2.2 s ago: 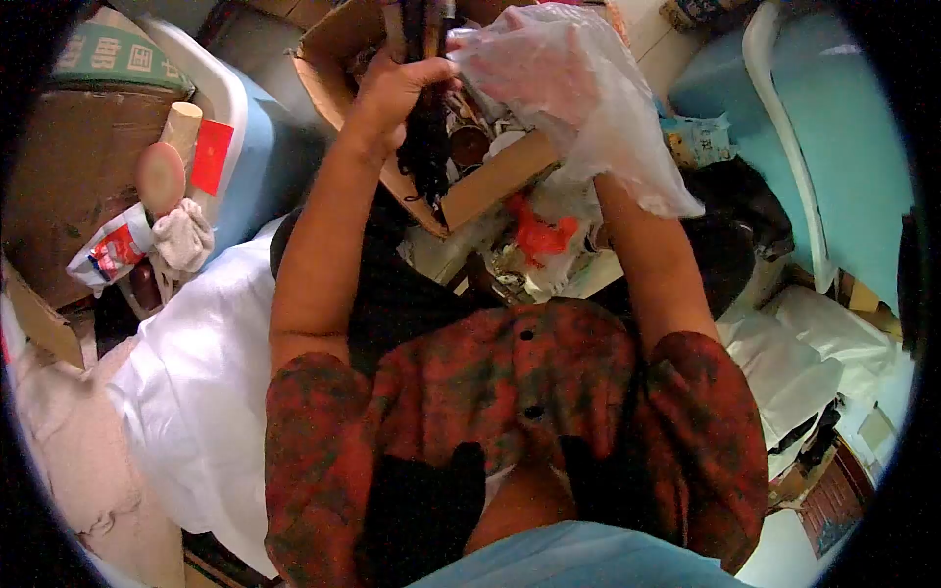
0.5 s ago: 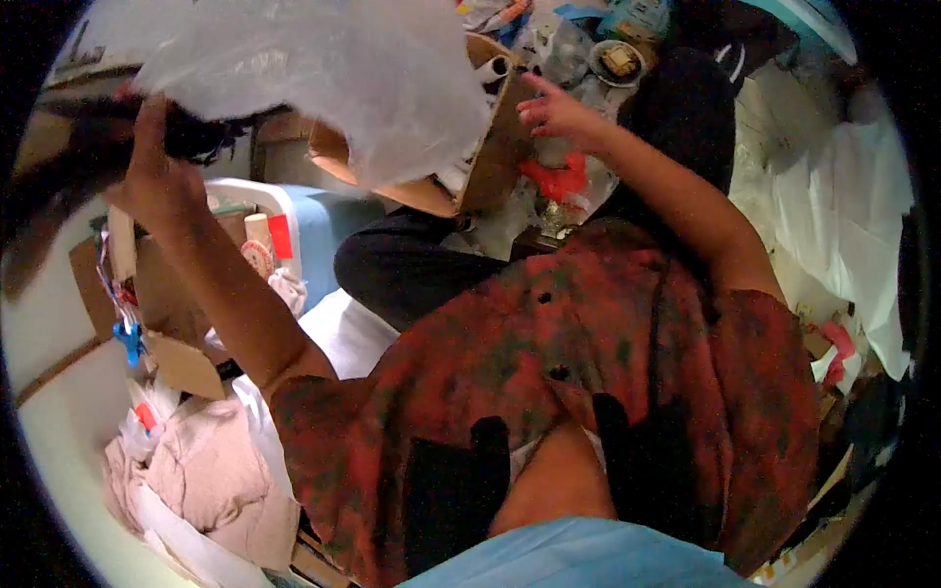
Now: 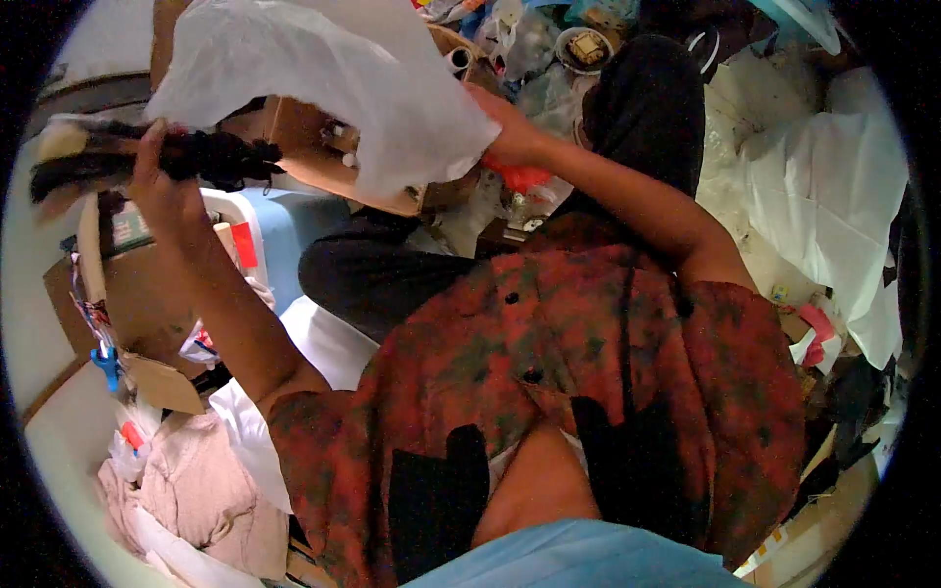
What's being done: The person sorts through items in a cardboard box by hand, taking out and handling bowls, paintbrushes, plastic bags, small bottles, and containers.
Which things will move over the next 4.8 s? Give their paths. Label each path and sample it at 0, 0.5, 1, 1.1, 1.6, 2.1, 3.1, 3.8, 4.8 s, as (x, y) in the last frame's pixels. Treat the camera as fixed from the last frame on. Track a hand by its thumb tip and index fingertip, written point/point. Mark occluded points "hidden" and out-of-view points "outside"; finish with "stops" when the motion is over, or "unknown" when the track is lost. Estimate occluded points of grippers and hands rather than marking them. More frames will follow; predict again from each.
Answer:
translucent plastic bag: (346, 81) (408, 69) (440, 46) (425, 51) (374, 101) (392, 123) (497, 80) (464, 97) (419, 107)
bundle of dark-handled calligraphy brushes: (147, 156) (253, 172) (350, 163) (374, 164) (430, 155) (480, 138) (401, 194) (317, 189) (448, 126)
left hand: (159, 138)/(163, 124) (283, 172)/(283, 149) (375, 225)/(394, 182) (396, 207)/(410, 175) (444, 119)/(456, 133) (491, 82)/(502, 92) (411, 159)/(436, 154) (348, 222)/(355, 171) (454, 140)/(425, 104)
right hand: (451, 131)/(444, 77) outside (408, 3)/outside outside (363, 135)/(392, 127) (397, 120)/(401, 127) (493, 32)/(505, 26) (477, 20)/(482, 17) (427, 60)/(413, 75)

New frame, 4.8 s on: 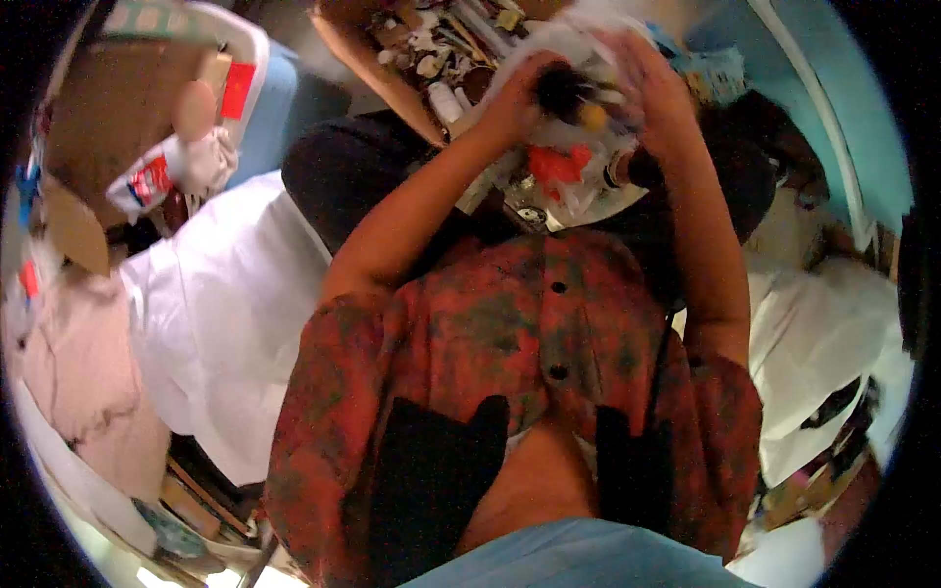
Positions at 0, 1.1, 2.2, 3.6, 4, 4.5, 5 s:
translucent plastic bag: (581, 66) (599, 134) (639, 108) (554, 78) (544, 60) (538, 67) (545, 71)
bundle of dark-handled calligraphy brushes: (570, 96) (570, 133) (588, 105) (541, 75) hidden hidden hidden
translucent plastic tube container: (479, 17) (479, 17) (479, 17) (479, 17) (479, 17) (488, 2) outside
left hand: (562, 110)/(566, 62) (511, 131)/(515, 129) (573, 97)/(562, 105) (471, 36)/(472, 43) (503, 32)/(478, 34) (509, 21)/(493, 25) outside
right hand: (631, 40)/(596, 35) (646, 127)/(640, 121) (712, 104)/(707, 99) (594, 60)/(581, 62) (587, 61)/(568, 55) (574, 58)/(558, 56) (573, 52)/(557, 50)

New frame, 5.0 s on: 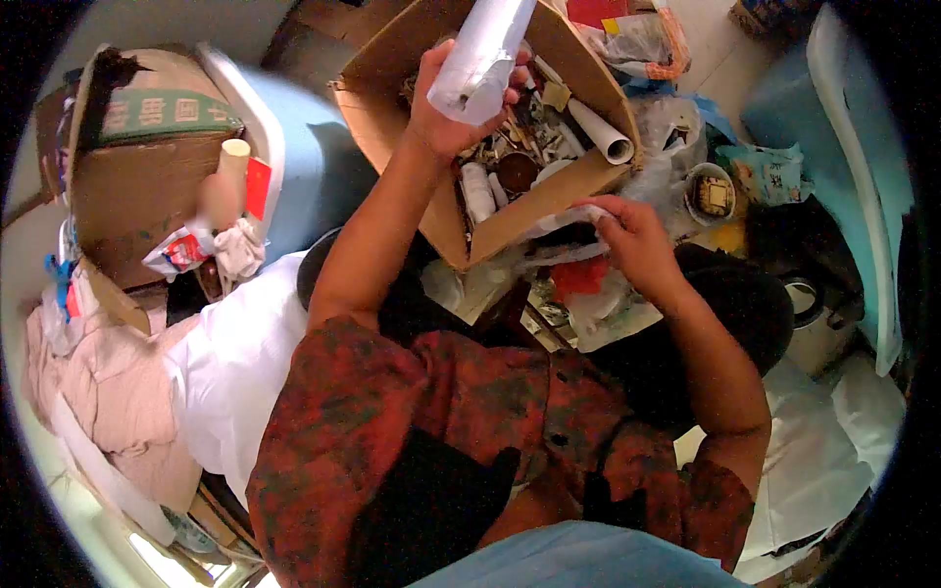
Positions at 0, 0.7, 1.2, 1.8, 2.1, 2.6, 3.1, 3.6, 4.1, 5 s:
translucent plastic bag: (559, 238) (558, 253) (553, 253) (553, 256) (554, 255) (551, 256) (552, 257) (552, 259) (540, 263) (541, 265)
translucent plastic tube container: (482, 51) (449, 76) (433, 76) (412, 102) (404, 111) (407, 116) (408, 105) (240, 159) (181, 231) (201, 271)
left hand: (451, 42)/(524, 54) (428, 175)/(490, 113) (463, 212)/(442, 109) (320, 128)/(408, 99) (334, 126)/(440, 115) (335, 134)/(485, 152) (341, 140)/(445, 116) (243, 220)/(216, 201) (184, 255)/(157, 239) (181, 273)/(188, 280)
right hand: (595, 215)/(579, 207) (587, 217)/(579, 212) (584, 218)/(576, 212) (582, 219)/(571, 215) (581, 222)/(570, 216) (574, 221)/(561, 215) (578, 222)/(566, 217) (578, 225)/(568, 221) (568, 225)/(555, 221) (569, 226)/(553, 217)

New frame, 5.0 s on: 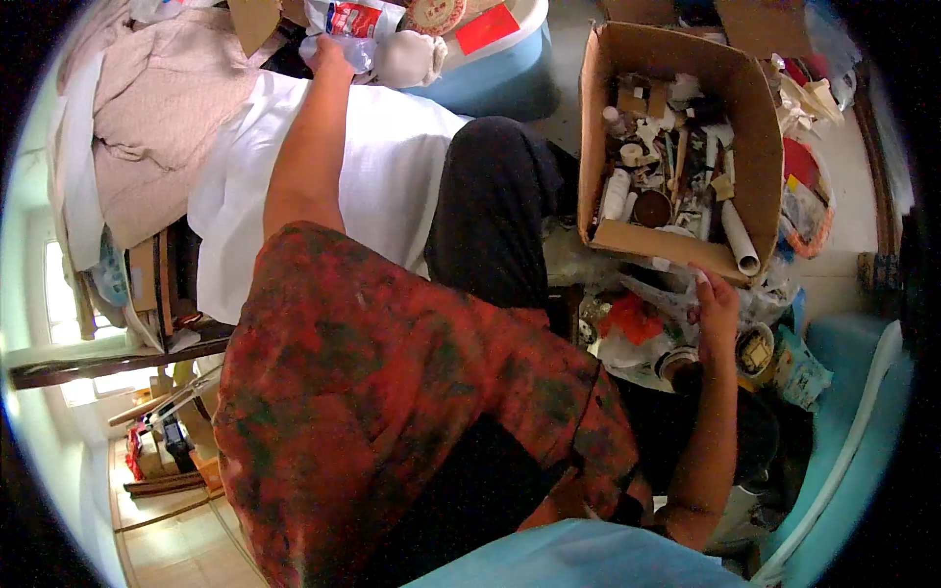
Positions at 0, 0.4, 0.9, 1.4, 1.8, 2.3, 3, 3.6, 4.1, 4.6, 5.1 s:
translucent plastic bag: (659, 290) (660, 290) (674, 280) (704, 287) (711, 278) (711, 284) (712, 315) (702, 310) (712, 329) (708, 327) (708, 337)
wide flat wooden paintbrush: (679, 154) (679, 154) (679, 154) (679, 154) (681, 147) (682, 155) (734, 244) (735, 234) (751, 250) (742, 247) (735, 263)
thick brown-handled calligraphy brush: hidden hidden hidden hidden hidden hidden (736, 274) (727, 278) (723, 301) (726, 297) (733, 303)
thin dark red brush with clear cap: hidden hidden hidden hidden hidden (668, 167) (718, 255) (724, 253) (742, 270) (731, 278) (740, 288)
slim tool with pale teal handle: hidden hidden hidden hidden hidden hidden hidden (737, 225) (745, 243) (733, 230) (720, 217)
left hand: (326, 34)/(320, 47) (306, 44)/(300, 49) (664, 140)/(674, 132) (685, 169)/(673, 170) (682, 185)/(671, 176) (679, 175)/(678, 182) (717, 274)/(713, 280) (715, 273)/(712, 271) (724, 280)/(709, 285) (726, 276)/(718, 275) (724, 210)/(729, 235)
right hand: (702, 282)/(694, 267) (701, 283)/(694, 275) (704, 283)/(697, 281) (740, 287)/(725, 293) (738, 285)/(724, 290) (744, 284)/(728, 286) (751, 267)/(734, 253) (751, 267)/(731, 267) (757, 274)/(735, 269) stops

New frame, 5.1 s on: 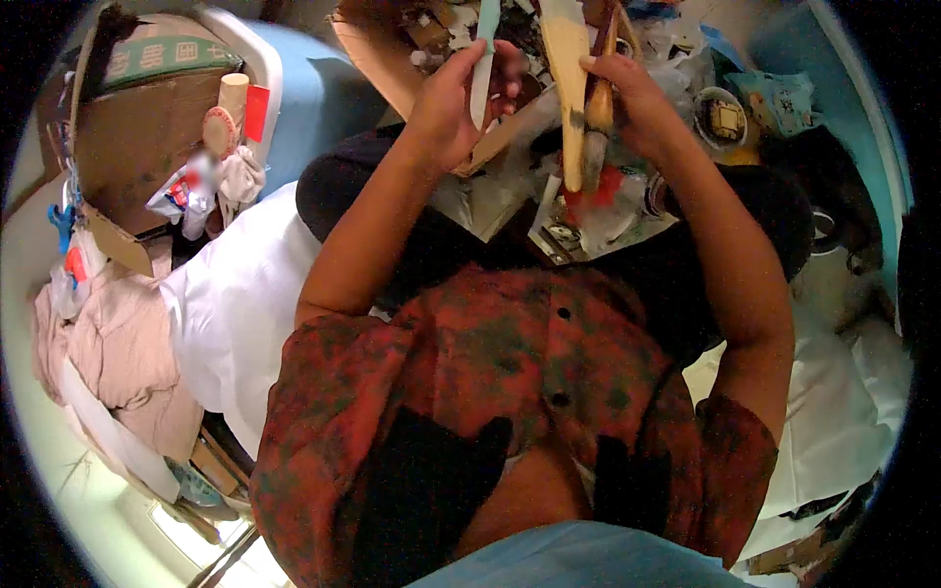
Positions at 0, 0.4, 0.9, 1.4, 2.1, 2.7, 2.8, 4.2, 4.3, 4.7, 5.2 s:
translucent plastic bag: (610, 154) (600, 150) (539, 149) (527, 148) (535, 151) (547, 154) (548, 150) (564, 136) (566, 143) (566, 167) (566, 157)
wide flat wooden paintbrush: (568, 66) (562, 68) (558, 79) (548, 83) (546, 86) (553, 88) (549, 85) (535, 50) (555, 60) (605, 145) (606, 131)
thick brown-handled calligraphy brush: (601, 100) (599, 97) (592, 104) (582, 108) (583, 109) (588, 113) (586, 114) (598, 106) (604, 114) hidden hidden
thin dark red brush with clear cap: (593, 81) (579, 111) (563, 148) (556, 153) (557, 164) (569, 126) (570, 127) (585, 146) (598, 167) (606, 202) (580, 173)
slim tool with pale teal handle: (484, 51) (455, 51) (250, 98) (220, 86) (227, 56) (235, 31) (254, 12) hidden hidden (599, 135) (607, 130)
left hand: (478, 43)/(512, 55) (443, 38)/(487, 35) (236, 89)/(256, 70) (224, 103)/(218, 93) (249, 72)/(246, 61) (247, 40)/(233, 40) (269, 22)/(254, 21) (544, 64)/(549, 38) (551, 78)/(559, 46) (581, 112)/(618, 118) (580, 108)/(621, 112)
right hand: (587, 59)/(570, 67) (583, 60)/(574, 71) (577, 64)/(570, 70) (562, 69)/(563, 76) (561, 70)/(560, 77) (568, 76)/(557, 79) (568, 75)/(556, 79) (577, 58)/(568, 82) (581, 64)/(568, 83) (577, 73)/(556, 88) (585, 64)/(556, 74)

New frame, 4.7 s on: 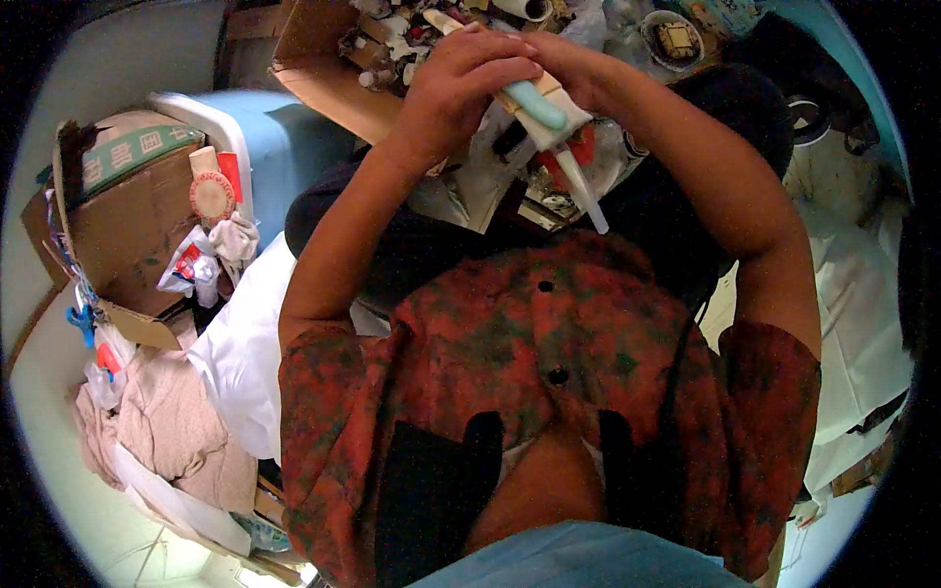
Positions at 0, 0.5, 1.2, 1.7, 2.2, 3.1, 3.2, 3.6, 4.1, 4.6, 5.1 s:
translucent plastic bag: (512, 135) (505, 125) (540, 114) (540, 116) (521, 109) (530, 99) (531, 94) (530, 81) (527, 81) (525, 94) (525, 85)
wide flat wooden paintbrush: (532, 100) (534, 86) (489, 76) (485, 88) (450, 87) (416, 142) (428, 155) (455, 143) (475, 132) (453, 135) (432, 157)
thick brown-handled calligraphy brush: hidden hidden (510, 46) (512, 70) (481, 50) (460, 104) (471, 105) (505, 116) (507, 106) (502, 109) (467, 144)
thin dark red brush with clear cap: (563, 156) (523, 135) (510, 157) (499, 77) (466, 47) (445, 102) (460, 106) (502, 134) (474, 130) (478, 125) (462, 155)
slim tool with pale teal handle: (522, 93) (531, 85) (431, 42) (465, 34) (437, 30) (420, 80) (435, 92) (475, 97) (500, 90) (479, 94) (458, 116)
left hand: (499, 77)/(532, 69) (500, 74)/(535, 61) (449, 45)/(462, 37) (516, 61)/(496, 41) (477, 73)/(464, 49) (450, 116)/(454, 107) (462, 142)/(462, 120) (473, 151)/(465, 114) (495, 129)/(476, 108) (482, 134)/(463, 116) (460, 153)/(461, 140)
right hand: (487, 43)/(477, 64) (487, 31)/(469, 51) (475, 33)/(469, 54) (487, 38)/(484, 55) (483, 49)/(481, 66) (514, 41)/(500, 27) (528, 31)/(513, 22) (522, 27)/(494, 2) (527, 43)/(491, 25) (521, 50)/(490, 35) (541, 32)/(517, 3)

